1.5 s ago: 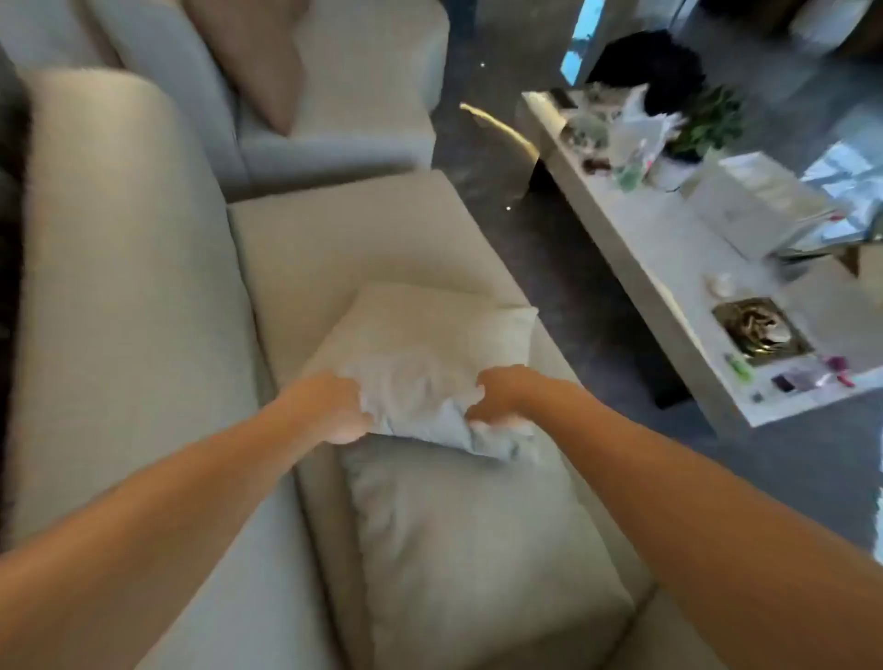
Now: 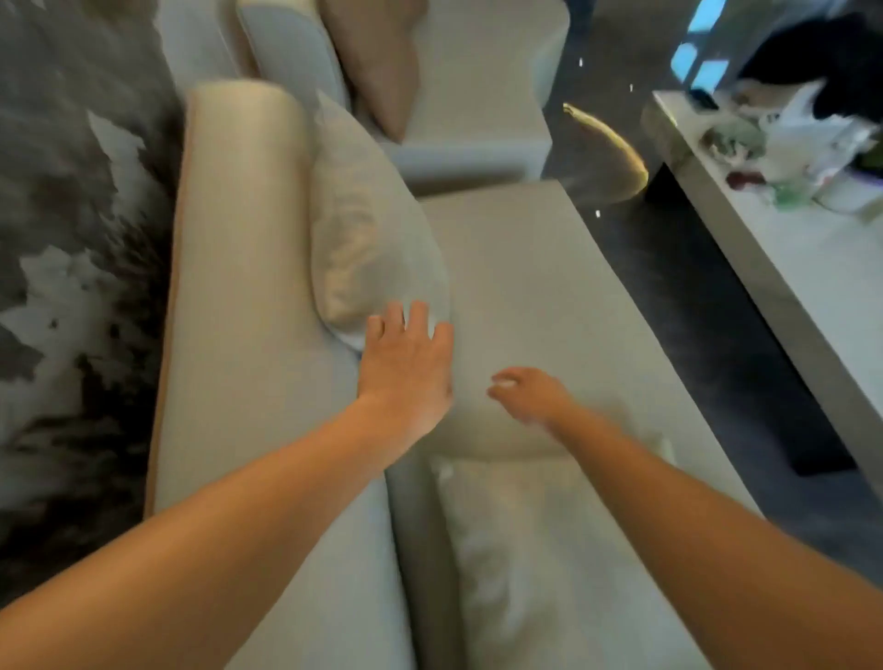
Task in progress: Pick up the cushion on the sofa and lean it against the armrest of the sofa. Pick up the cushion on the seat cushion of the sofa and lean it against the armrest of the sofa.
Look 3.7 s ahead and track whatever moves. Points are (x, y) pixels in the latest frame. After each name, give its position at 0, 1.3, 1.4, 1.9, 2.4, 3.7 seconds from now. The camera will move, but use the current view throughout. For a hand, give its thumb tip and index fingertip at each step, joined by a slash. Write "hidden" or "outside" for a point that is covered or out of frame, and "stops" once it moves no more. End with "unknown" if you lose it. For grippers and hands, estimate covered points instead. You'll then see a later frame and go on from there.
light grey cushion: (373, 235) (390, 270) stops
light grey cushion: (559, 560) outside outside outside outside outside
left hand: (438, 369)/(435, 337) outside/(458, 615) outside/(482, 626) outside outside outside
right hand: (488, 388)/(489, 381) outside/(483, 649) outside outside outside outside

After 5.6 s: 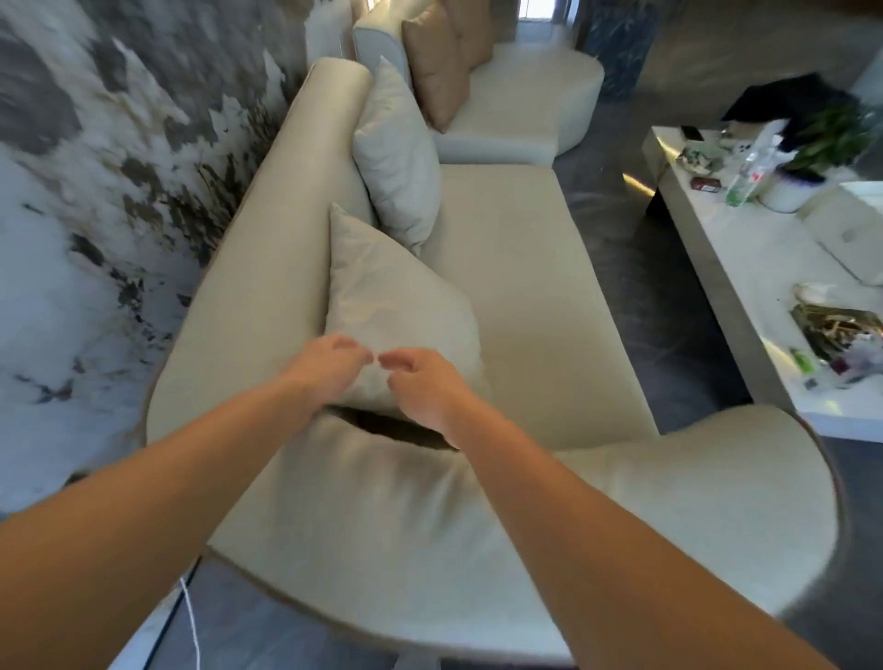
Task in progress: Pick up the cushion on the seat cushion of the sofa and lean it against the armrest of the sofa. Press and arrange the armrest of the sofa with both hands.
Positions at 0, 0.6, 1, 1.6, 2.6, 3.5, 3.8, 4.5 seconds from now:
light grey cushion: (400, 321) (378, 365) stops
cream and tan sofa: (476, 366) (488, 382) (476, 372) (468, 350) (456, 320) (436, 279) (505, 448) (505, 448)
left hand: (372, 355)/(370, 350) (418, 552)/(379, 479) (419, 554)/(385, 477) (382, 513)/(361, 451) (317, 433)/(321, 379) (284, 360)/(287, 333) (308, 439)/(305, 400) unknown
right hand: (394, 380)/(376, 367) (560, 585)/(565, 522) (548, 574)/(558, 490) (494, 542)/(504, 472) (419, 533)/(436, 438) (394, 405)/(423, 348) (445, 458)/(438, 437) unknown

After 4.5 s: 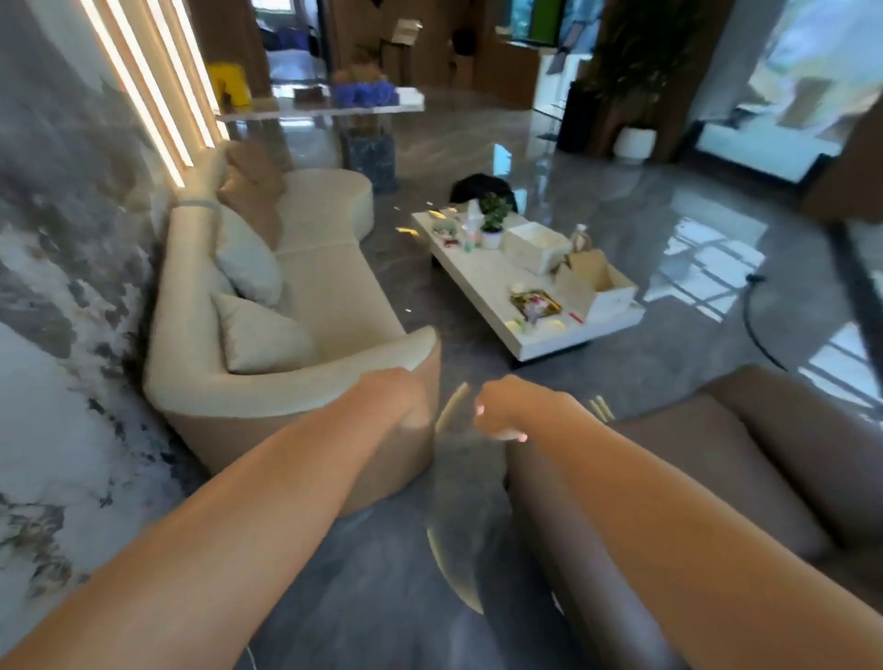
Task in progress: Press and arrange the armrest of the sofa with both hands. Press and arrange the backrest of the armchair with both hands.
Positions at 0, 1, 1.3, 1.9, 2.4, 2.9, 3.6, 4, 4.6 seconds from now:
brown leather armchair: (717, 504) outside outside outside outside outside (806, 662) (770, 625) (757, 632)
left hand: (413, 418)/(404, 402) outside outside outside outside outside (735, 597)/(692, 543) (706, 574)/(672, 508) (681, 582)/(648, 507)
right hand: (494, 423)/(489, 421) outside outside outside outside outside outside/(797, 648) (743, 637)/(753, 604) (739, 658)/(749, 626)

